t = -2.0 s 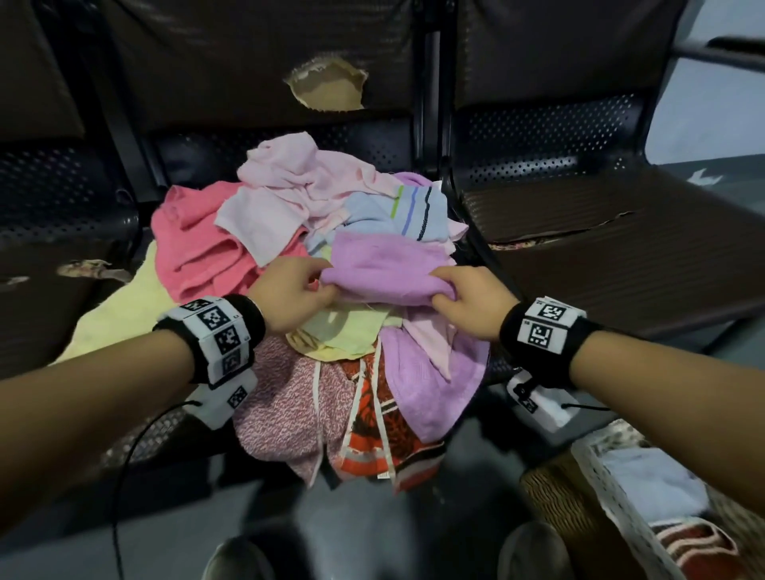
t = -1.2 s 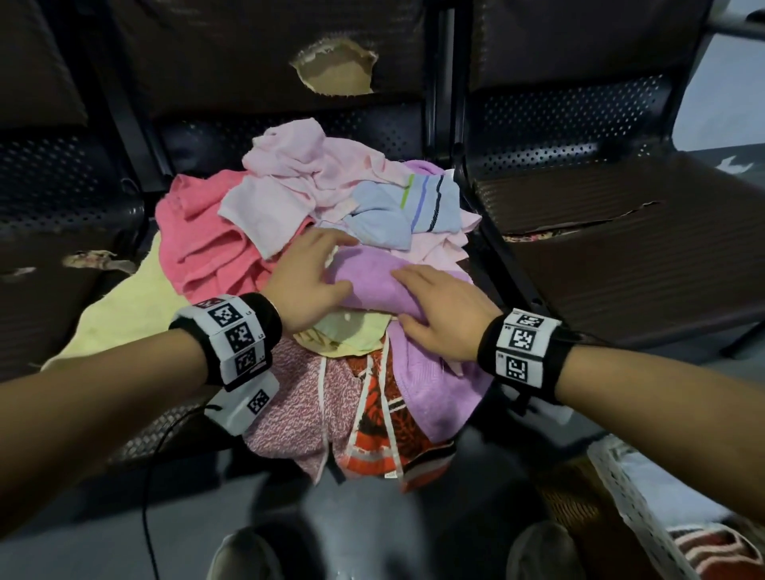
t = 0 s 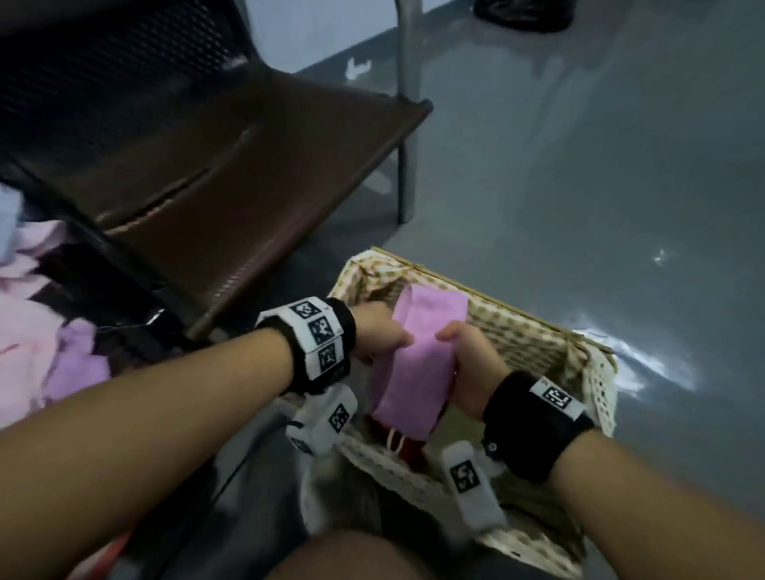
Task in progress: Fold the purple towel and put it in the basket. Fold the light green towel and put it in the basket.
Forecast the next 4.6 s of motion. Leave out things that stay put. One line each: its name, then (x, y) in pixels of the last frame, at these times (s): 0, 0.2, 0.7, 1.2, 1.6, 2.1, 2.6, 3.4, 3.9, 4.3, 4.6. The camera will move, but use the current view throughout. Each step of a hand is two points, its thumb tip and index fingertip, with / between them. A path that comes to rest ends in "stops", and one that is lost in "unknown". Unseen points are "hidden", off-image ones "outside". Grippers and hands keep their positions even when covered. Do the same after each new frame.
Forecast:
purple towel: (420, 359) (423, 400) (411, 400) (405, 377) (405, 377) (405, 377) (405, 377) (405, 377) (405, 377) (405, 377) hidden
right hand: (430, 336)/(414, 346) (434, 376)/(425, 385) (425, 341)/(427, 351) (78, 277)/(75, 289) outside outside outside outside outside outside outside

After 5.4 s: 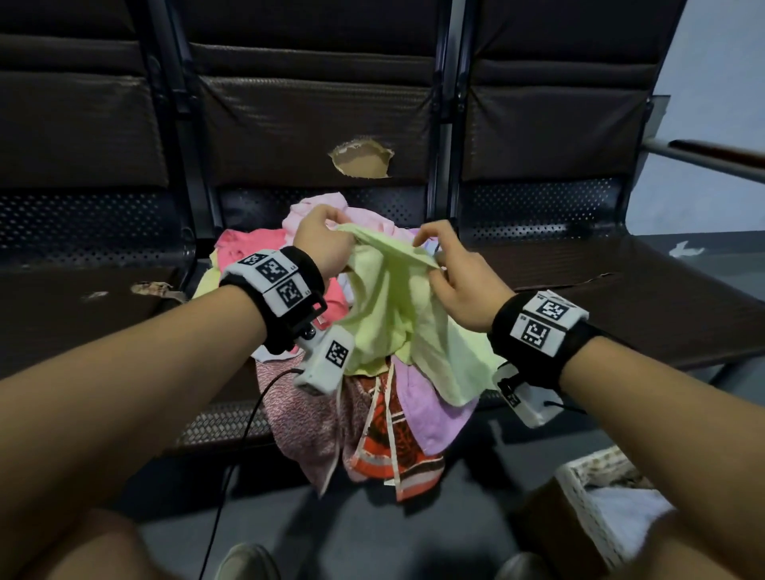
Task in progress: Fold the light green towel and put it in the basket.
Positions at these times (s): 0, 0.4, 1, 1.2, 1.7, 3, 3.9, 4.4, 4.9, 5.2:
light green towel: (406, 309) (395, 295) (398, 285) (393, 283) (395, 272) (380, 289) (362, 270) (379, 259) (401, 284) (407, 265)
left hand: (349, 241)/(355, 231) (373, 223)/(371, 227) (357, 216)/(372, 218) (341, 204)/(359, 212) (308, 224)/(308, 216) (267, 242)/(282, 227) (271, 87)/(241, 96) (255, 113)/(247, 161) (406, 158)/(418, 174) (379, 206)/(394, 186)
right hand: (437, 271)/(418, 247) (445, 311)/(414, 324) (435, 246)/(430, 260) (400, 249)/(408, 268) (451, 263)/(454, 287) (455, 278)/(479, 287) (467, 149)/(473, 127) (481, 151)/(487, 179) (404, 132)/(400, 165) (442, 171)/(419, 158)

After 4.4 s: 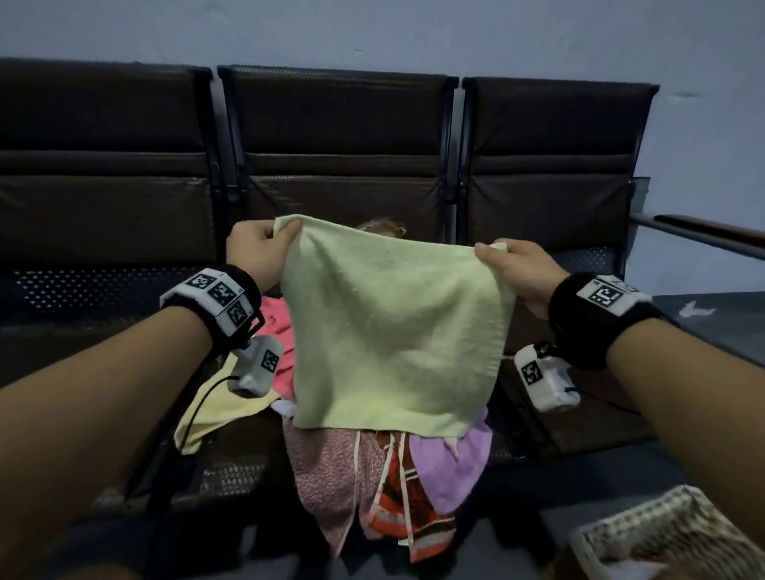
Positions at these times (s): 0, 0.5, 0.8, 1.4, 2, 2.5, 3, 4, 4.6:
light green towel: (392, 329) (410, 351) (416, 335) (429, 272) (422, 375) (421, 372) (418, 373) (420, 392) (485, 349)
left hand: (299, 219)/(290, 253) (413, 253)/(423, 264) (392, 288)/(404, 270) (403, 208)/(407, 194) (393, 389)/(391, 393) (396, 332)/(397, 336) (383, 410)/(397, 379) (385, 410)/(397, 372) (484, 331)/(463, 289)
right hand: (473, 244)/(479, 265) (411, 235)/(409, 256) (442, 262)/(423, 254) (464, 228)/(466, 213) (451, 414)/(447, 403) (443, 352)/(449, 355) (437, 423)/(432, 386) (442, 382)/(442, 358) (485, 351)/(484, 348)

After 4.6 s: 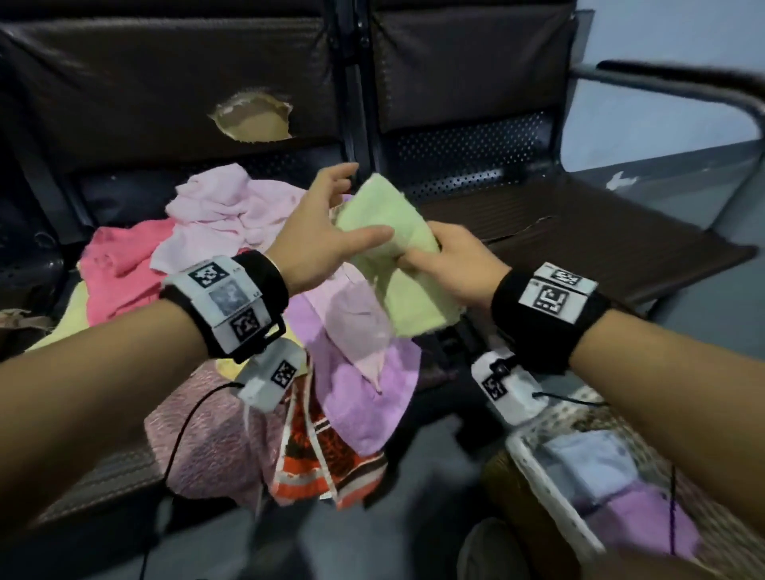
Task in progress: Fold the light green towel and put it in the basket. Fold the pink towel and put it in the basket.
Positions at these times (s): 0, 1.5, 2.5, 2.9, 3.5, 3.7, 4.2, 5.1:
light green towel: (398, 255) outside hidden hidden hidden hidden hidden hidden
light pink towel: (227, 215) (227, 215) (227, 215) (227, 215) (227, 215) (227, 215) (226, 226) (245, 264)
small yellow cloth: (239, 365) hidden (275, 356) (249, 343) (229, 363) stops
left hand: (390, 229)/(361, 173) (737, 574)/(707, 566) (277, 362)/(288, 327) (273, 307)/(275, 306) (206, 258)/(208, 286) (220, 284)/(216, 265) (230, 298)/(236, 294) (181, 240)/(216, 250)
right hand: (398, 257)/(400, 253) (739, 573)/(731, 578) (313, 328)/(329, 314) (275, 302)/(275, 292) (250, 285)/(245, 280) (256, 278)/(252, 268) (249, 296)/(232, 260) (248, 318)/(251, 290)

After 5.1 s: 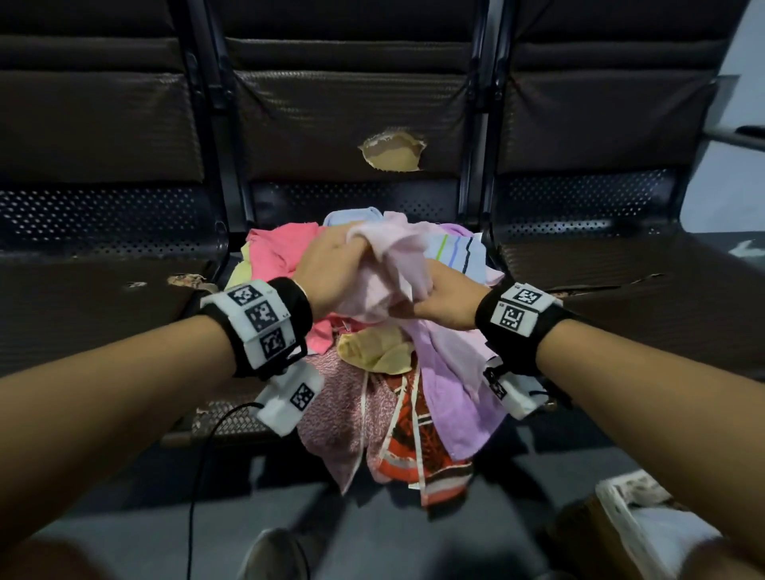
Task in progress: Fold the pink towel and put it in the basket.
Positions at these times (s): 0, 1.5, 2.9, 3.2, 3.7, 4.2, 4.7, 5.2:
light pink towel: (385, 269) (397, 348) (404, 307) (411, 308) (406, 301) (409, 310) (406, 296) (424, 262)
left hand: (366, 241)/(378, 253) (379, 274)/(376, 262) (348, 205)/(370, 187) (314, 211)/(336, 196) (305, 219)/(324, 193) (292, 247)/(314, 231) (297, 221)/(290, 231) (307, 110)/(296, 133)
right hand: (387, 312)/(389, 291) (443, 279)/(452, 289) (427, 289)/(447, 298) (466, 276)/(473, 296) (474, 304)/(483, 308) (490, 287)/(495, 299) (513, 240)/(497, 231) (527, 133)/(556, 171)

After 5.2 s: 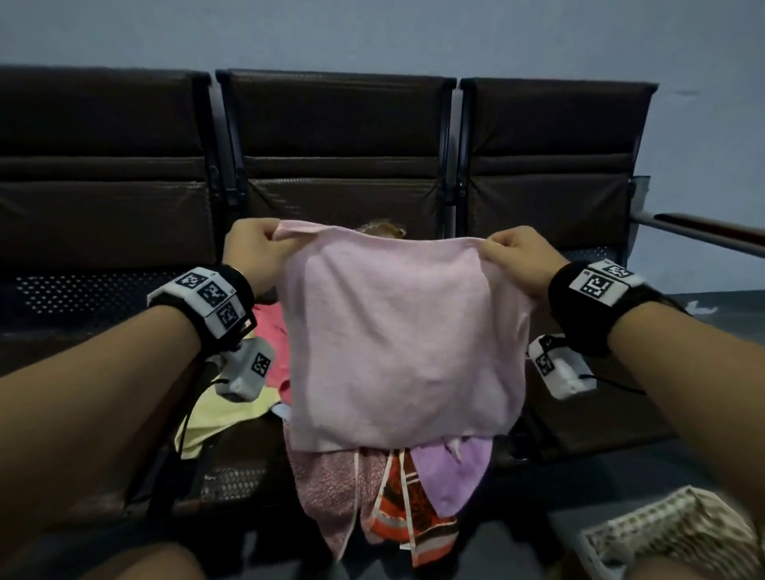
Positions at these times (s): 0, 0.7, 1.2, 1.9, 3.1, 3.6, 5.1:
light pink towel: (404, 337) (405, 330) (415, 361) (409, 316) (405, 383) (407, 391) (633, 432)
left hand: (314, 230)/(304, 242) (402, 244)/(417, 252) (378, 241)/(380, 244) (368, 308)/(371, 307) (365, 425)/(379, 381) (369, 370)/(368, 375) (638, 415)/(628, 422)
right hand: (474, 243)/(496, 270) (430, 254)/(417, 257) (429, 272)/(433, 273) (443, 310)/(446, 319) (429, 430)/(423, 396) (446, 386)/(461, 396) (637, 411)/(625, 397)

